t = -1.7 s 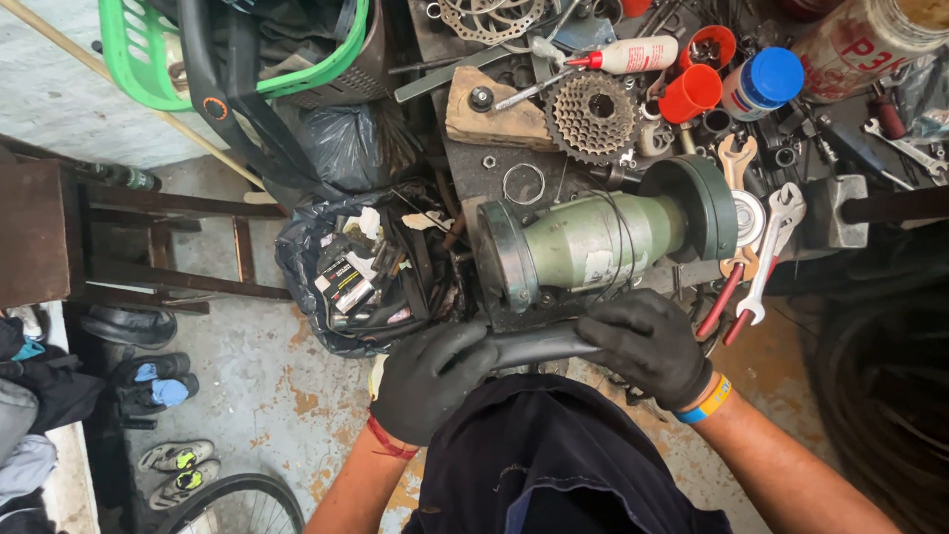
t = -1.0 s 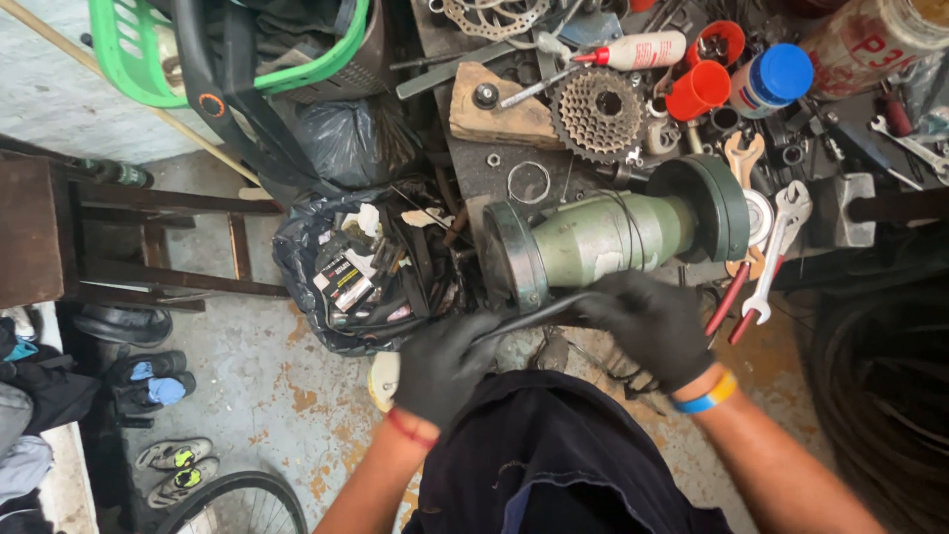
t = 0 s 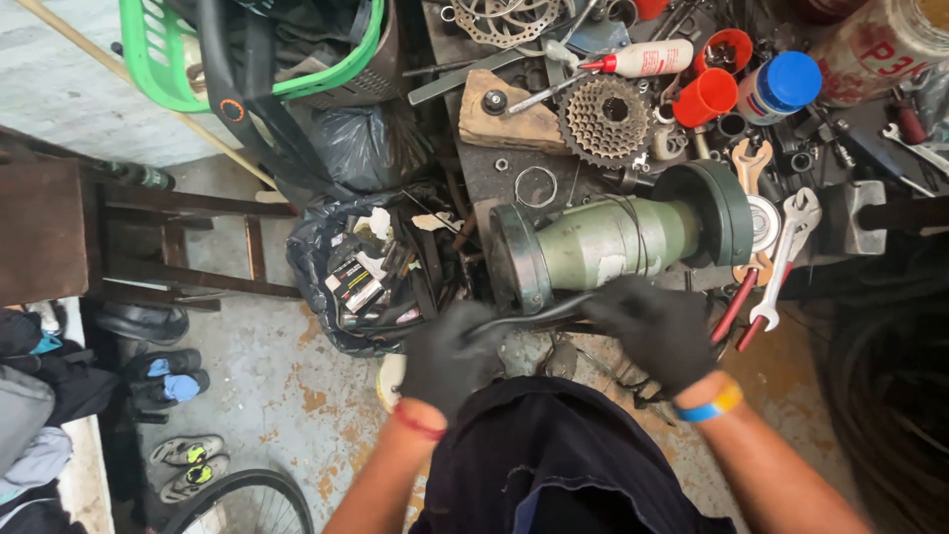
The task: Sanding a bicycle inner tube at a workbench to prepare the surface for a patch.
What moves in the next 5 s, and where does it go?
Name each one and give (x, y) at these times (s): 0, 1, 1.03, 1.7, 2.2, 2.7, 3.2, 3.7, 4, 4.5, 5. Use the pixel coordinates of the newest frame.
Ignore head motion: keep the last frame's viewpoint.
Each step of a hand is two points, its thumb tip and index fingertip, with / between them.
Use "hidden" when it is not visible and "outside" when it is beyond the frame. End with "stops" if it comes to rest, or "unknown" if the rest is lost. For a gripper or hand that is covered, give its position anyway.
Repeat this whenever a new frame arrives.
black bicycle inner tube: (537, 316) (496, 332) (497, 332) (548, 316) (525, 321) (504, 324) (500, 334) (556, 363) (554, 364) (541, 341) (546, 320)
left hand: (503, 321)/(494, 311) (472, 333)/(452, 330) (479, 327)/(458, 322) (516, 327)/(501, 316) (492, 312)/(476, 301) (480, 329)/(465, 319) (454, 346)/(441, 330) (491, 377)/(489, 381) (494, 374)/(493, 374) (505, 352)/(519, 332) (519, 333)/(507, 328)
right hand: (586, 310)/(597, 302) (544, 325)/(565, 328) (551, 322)/(570, 321) (597, 305)/(616, 310) (571, 314)/(586, 306) (550, 319)/(566, 312) (548, 329)/(562, 326) (621, 354)/(628, 352) (605, 369)/(602, 334) (577, 351)/(573, 317) (579, 322)/(583, 304)

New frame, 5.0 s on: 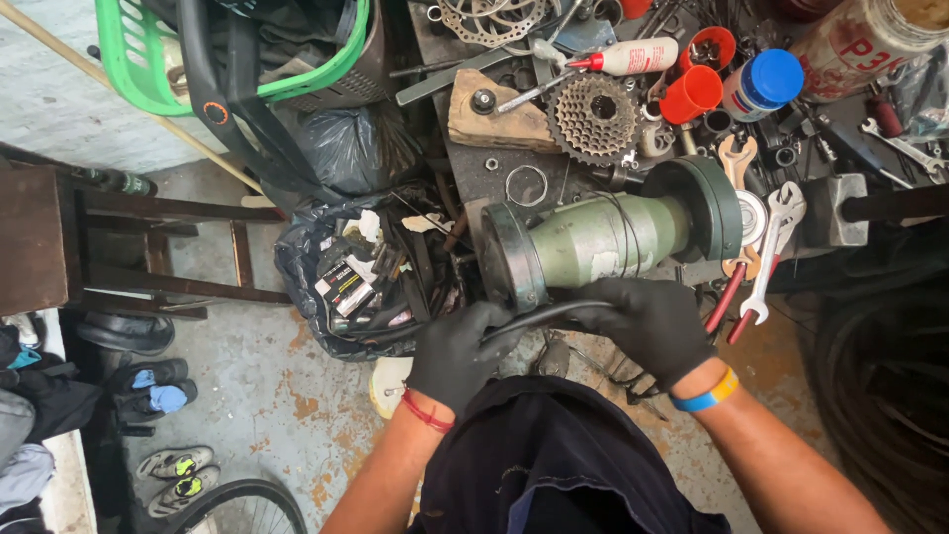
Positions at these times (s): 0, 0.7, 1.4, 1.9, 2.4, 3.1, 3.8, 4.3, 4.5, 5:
black bicycle inner tube: (543, 314) (505, 322) (541, 312) (557, 308) (552, 307) (509, 320) (542, 309) (525, 316) (503, 340) (556, 346)
left hand: (517, 328)/(504, 323) (474, 339)/(463, 327) (513, 329)/(504, 320) (522, 324)/(500, 319) (501, 322)/(484, 318) (479, 333)/(463, 328) (507, 317)/(488, 313) (487, 314)/(470, 314) (457, 354)/(445, 365) (500, 365)/(505, 364)
right hand: (576, 316)/(580, 298) (553, 312)/(545, 309) (586, 296)/(598, 289) (608, 289)/(620, 285) (607, 289)/(615, 280) (557, 306)/(564, 298) (580, 295)/(592, 288) (571, 305)/(575, 294) (562, 345)/(561, 323) (625, 343)/(621, 337)

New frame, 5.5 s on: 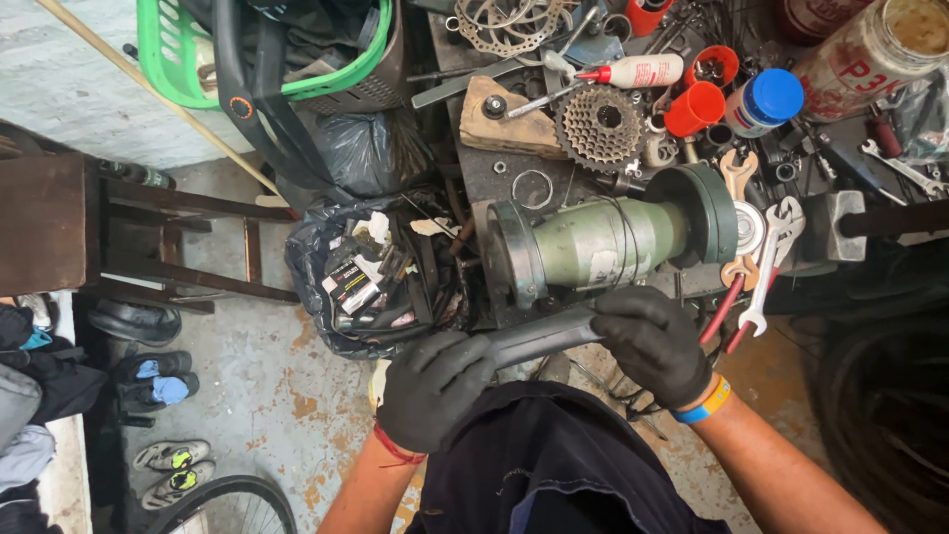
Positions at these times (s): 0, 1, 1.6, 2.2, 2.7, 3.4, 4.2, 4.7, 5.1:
black bicycle inner tube: (541, 337) (517, 325) (498, 326) (515, 316) (529, 314) (499, 320) (538, 339) (536, 331) (536, 322)
left hand: (487, 360)/(493, 353) (475, 338)/(474, 330) (458, 344)/(450, 331) (474, 332)/(469, 318) (492, 331)/(484, 316) (457, 327)/(451, 328) (463, 343)/(471, 349) (479, 350)/(476, 346) (479, 350)/(484, 333)
right hand: (598, 330)/(598, 319) (558, 325)/(562, 309) (556, 313)/(565, 294) (561, 298)/(575, 288) (584, 293)/(600, 287) (562, 309)/(578, 303) (615, 335)/(602, 322) (594, 319)/(596, 318) (586, 327)/(587, 311)

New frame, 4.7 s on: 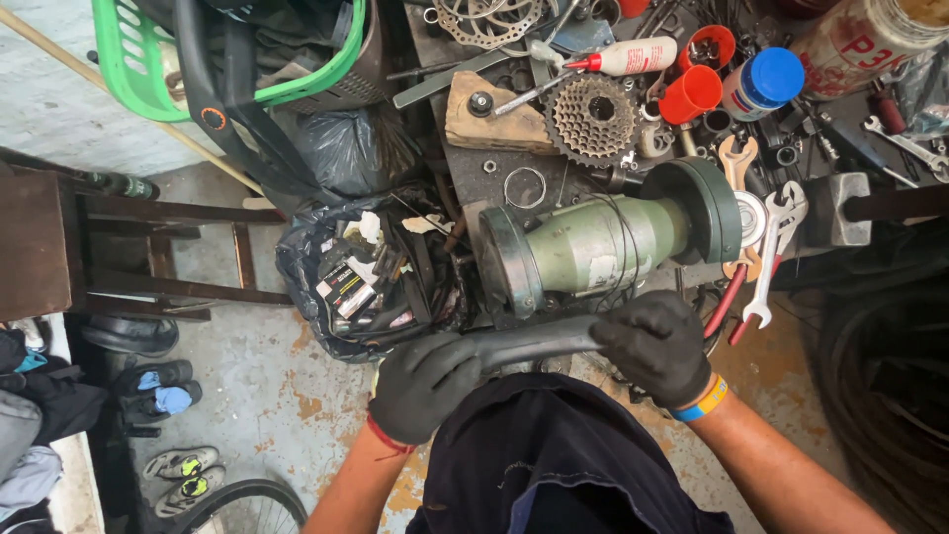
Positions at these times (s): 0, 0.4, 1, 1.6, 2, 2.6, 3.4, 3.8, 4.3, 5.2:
black bicycle inner tube: (535, 338) (534, 327) (514, 329) (525, 322) (534, 321) (504, 331) (534, 347) (534, 335) (506, 329) (495, 328)
left hand: (477, 361)/(474, 358) (477, 358)/(482, 341) (466, 349)/(465, 335) (476, 339)/(476, 326) (480, 336)/(479, 327) (454, 334)/(458, 330) (470, 360)/(475, 367) (469, 351)/(482, 357) (454, 350)/(455, 331) (433, 340)/(430, 350)
right hand: (594, 321)/(596, 321) (586, 329)/(586, 313) (570, 319)/(578, 304) (580, 311)/(582, 299) (578, 302)/(578, 306) (576, 297)/(572, 294) (605, 332)/(587, 329) (592, 325)/(590, 315) (558, 321)/(565, 304) (560, 316)/(565, 305)

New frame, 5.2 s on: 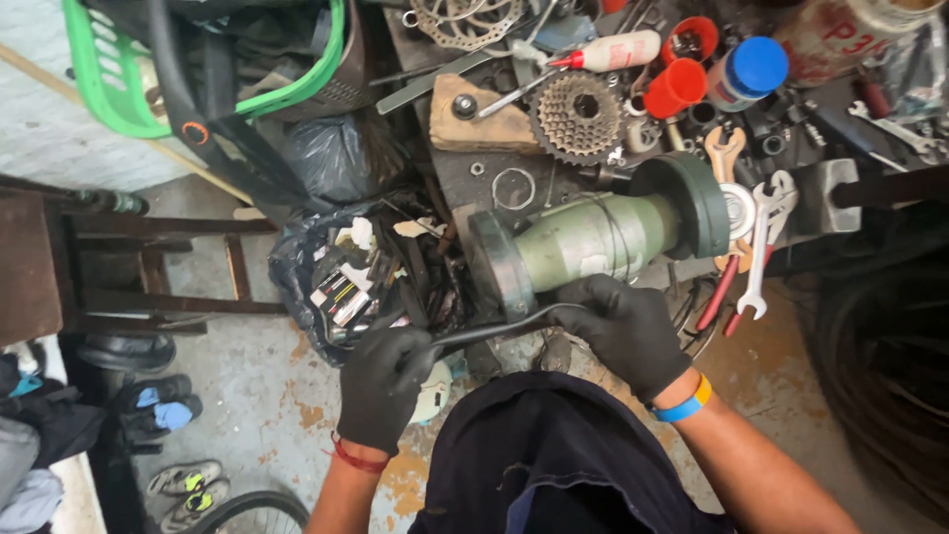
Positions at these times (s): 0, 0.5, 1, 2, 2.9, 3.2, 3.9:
black bicycle inner tube: (492, 331) (502, 326) (528, 318) (557, 367) (508, 382) (528, 361) (523, 336)
left hand: (431, 346)/(428, 355) (449, 345)/(445, 335) (478, 340)/(470, 336) (493, 406)/(492, 406) (438, 396)/(444, 390) (446, 384)/(448, 369) (474, 366)/(484, 342)
right hand: (556, 316)/(562, 304) (554, 315)/(564, 302) (592, 296)/(593, 288) (642, 341)/(641, 351) (589, 394)/(573, 380) (606, 368)/(585, 349) (577, 337)/(562, 309)

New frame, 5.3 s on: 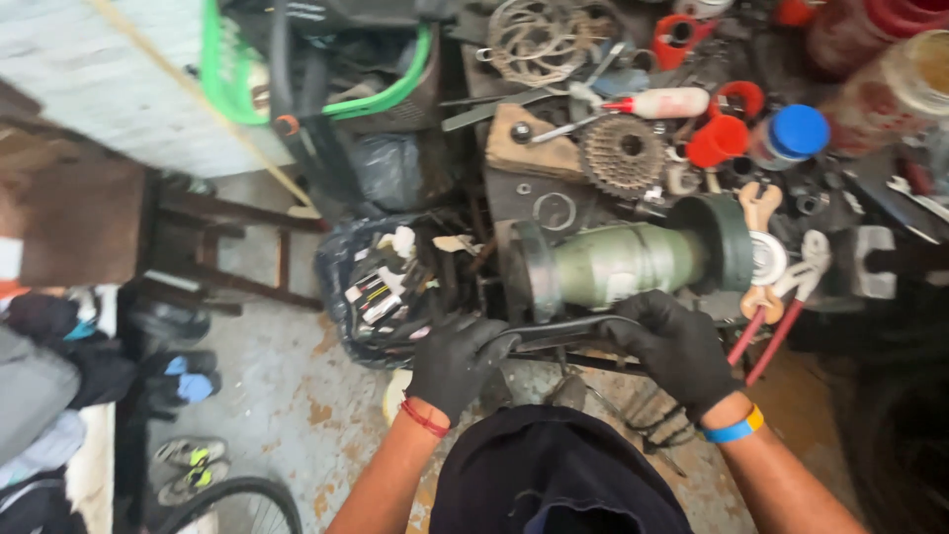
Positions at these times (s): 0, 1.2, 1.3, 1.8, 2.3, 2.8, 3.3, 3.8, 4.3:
black bicycle inner tube: (558, 329) (568, 329) (554, 325) (517, 332) (522, 340) (557, 357) (551, 344) (556, 336) (549, 331)
left hand: (511, 341)/(508, 328) (534, 341)/(525, 331) (510, 328)/(504, 322) (478, 344)/(467, 330) (481, 353)/(478, 340) (498, 365)/(510, 358) (495, 353)/(506, 342) (495, 347)/(499, 329) (484, 345)/(489, 328)
right hand: (604, 328)/(614, 321) (617, 320)/(633, 318) (598, 318)/(609, 318) (560, 325)/(575, 319) (570, 334)/(586, 326) (629, 365)/(613, 353) (616, 356)/(606, 338) (607, 343)/(607, 325) (591, 335)/(597, 318)

